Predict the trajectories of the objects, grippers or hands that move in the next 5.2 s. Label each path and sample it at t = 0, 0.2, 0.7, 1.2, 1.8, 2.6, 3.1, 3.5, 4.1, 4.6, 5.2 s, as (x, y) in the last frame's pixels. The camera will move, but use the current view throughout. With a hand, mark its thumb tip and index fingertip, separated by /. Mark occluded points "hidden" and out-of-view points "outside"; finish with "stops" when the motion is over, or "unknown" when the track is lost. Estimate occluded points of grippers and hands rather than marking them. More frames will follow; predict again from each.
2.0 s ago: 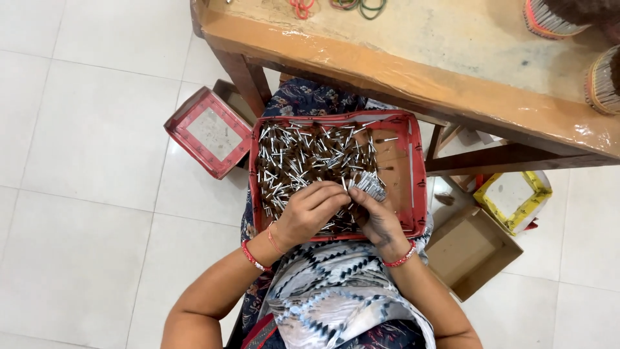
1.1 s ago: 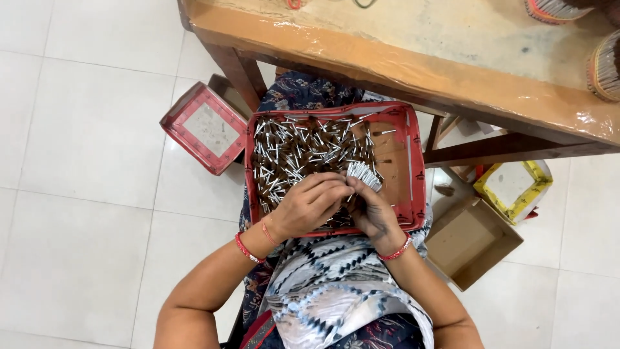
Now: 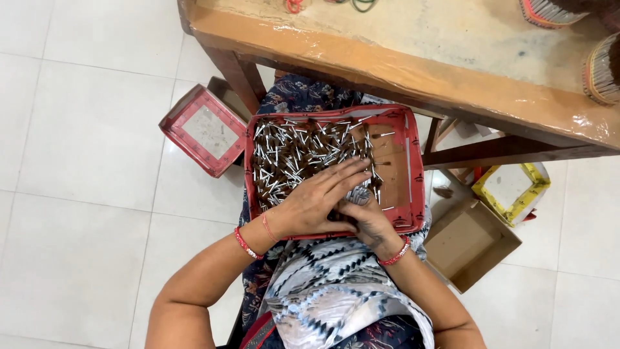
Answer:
bundle of brush heads with silver ferrules: (357, 196) (357, 205) (377, 197) (420, 185) (384, 178) (391, 171) (374, 178) (377, 184) (379, 172) (376, 172) (375, 176)
left hand: (355, 229)/(367, 174) (345, 231)/(370, 186) (354, 168)/(374, 160) (361, 163)/(365, 159) (366, 175)/(362, 165) (367, 183)/(365, 172) (355, 180)/(357, 170) (369, 213)/(387, 160) (357, 194)/(371, 185) (355, 193)/(370, 185) (356, 172)/(351, 163)
right hand: (340, 203)/(337, 187) (332, 212)/(331, 189) (364, 205)/(365, 192) (407, 183)/(411, 170) (374, 180)/(379, 166) (390, 162)/(383, 161) (357, 188)/(359, 169) (366, 186)/(365, 167) (373, 166)/(369, 164) (372, 167)/(367, 166) (366, 181)/(362, 174)

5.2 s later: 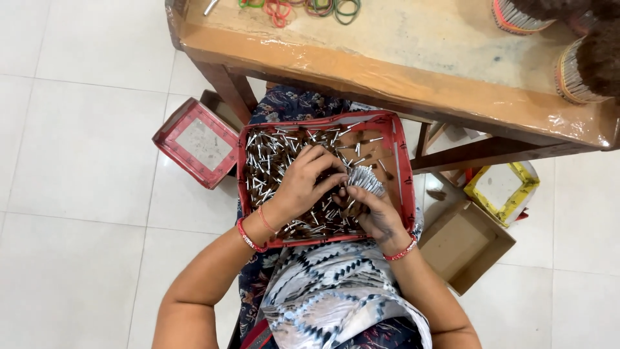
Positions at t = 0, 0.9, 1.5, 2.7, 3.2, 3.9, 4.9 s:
bundle of brush heads with silver ferrules: (363, 183) (357, 221) (394, 187) (390, 191) (384, 187) (382, 191) (369, 184)
left hand: (343, 180)/(339, 171) (353, 239)/(373, 208) (350, 142)/(362, 135) (364, 147)/(369, 134) (351, 153)/(354, 140) (344, 157)/(342, 146) (352, 202)/(349, 182)
right hand: (355, 189)/(351, 182) (343, 222)/(341, 199) (384, 187)/(383, 180) (382, 189)/(382, 184) (376, 185)/(375, 181) (370, 195)/(371, 186) (364, 186)/(359, 181)

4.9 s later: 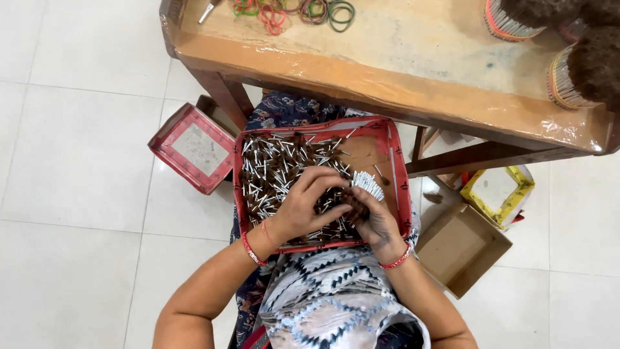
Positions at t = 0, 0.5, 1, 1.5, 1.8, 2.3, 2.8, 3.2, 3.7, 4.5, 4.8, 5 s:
bundle of brush heads with silver ferrules: (364, 190) (360, 206) (363, 203) (368, 192) (364, 184) (360, 191) (367, 190) (367, 188) (364, 190) (362, 211) (359, 216) (364, 193)
left hand: (347, 208)/(345, 188) (354, 232)/(374, 176) (339, 181)/(341, 157) (336, 178)/(333, 169) (343, 200)/(340, 182) (340, 211)/(352, 200) (331, 175)/(332, 166) (332, 174)/(333, 166) (355, 224)/(367, 166) (350, 229)/(372, 202) (353, 241)/(367, 206) (308, 145)/(304, 138)
right hand: (360, 191)/(355, 187) (345, 213)/(343, 193) (351, 213)/(350, 204) (359, 192)/(360, 185) (357, 184)/(353, 180) (362, 190)/(351, 187) (359, 196)/(356, 185) (357, 192)/(352, 183) (354, 191)/(352, 177) (348, 211)/(350, 186) (348, 218)/(345, 205) (352, 201)/(351, 192)

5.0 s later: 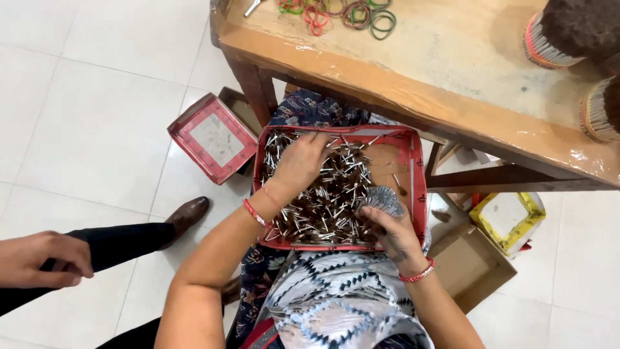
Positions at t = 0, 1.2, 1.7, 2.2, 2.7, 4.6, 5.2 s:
bundle of brush heads with silver ferrules: (382, 204) (357, 204) (378, 201) (370, 192) (368, 194) hidden hidden
left hand: (332, 151)/(329, 143) (352, 236)/(349, 181) (329, 148)/(327, 132) (350, 199)/(349, 184) (344, 215)/(354, 206) (335, 197)/(351, 179) unknown
right hand: (368, 211)/(368, 202) (344, 214)/(346, 193) (367, 210)/(365, 199) (359, 193)/(357, 185) (369, 192)/(360, 189) unknown

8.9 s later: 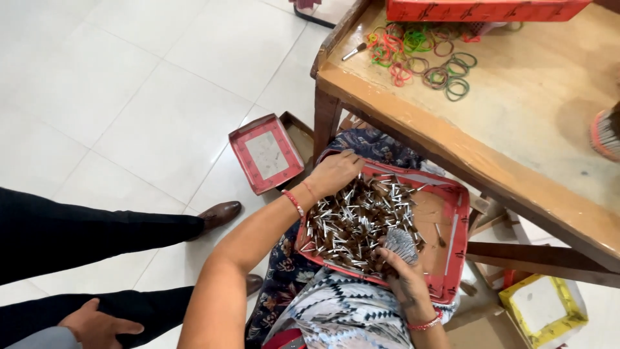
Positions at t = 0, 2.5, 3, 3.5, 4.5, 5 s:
bundle of brush heads with silver ferrules: (399, 247) hidden hidden (401, 252) (425, 230) (410, 229)

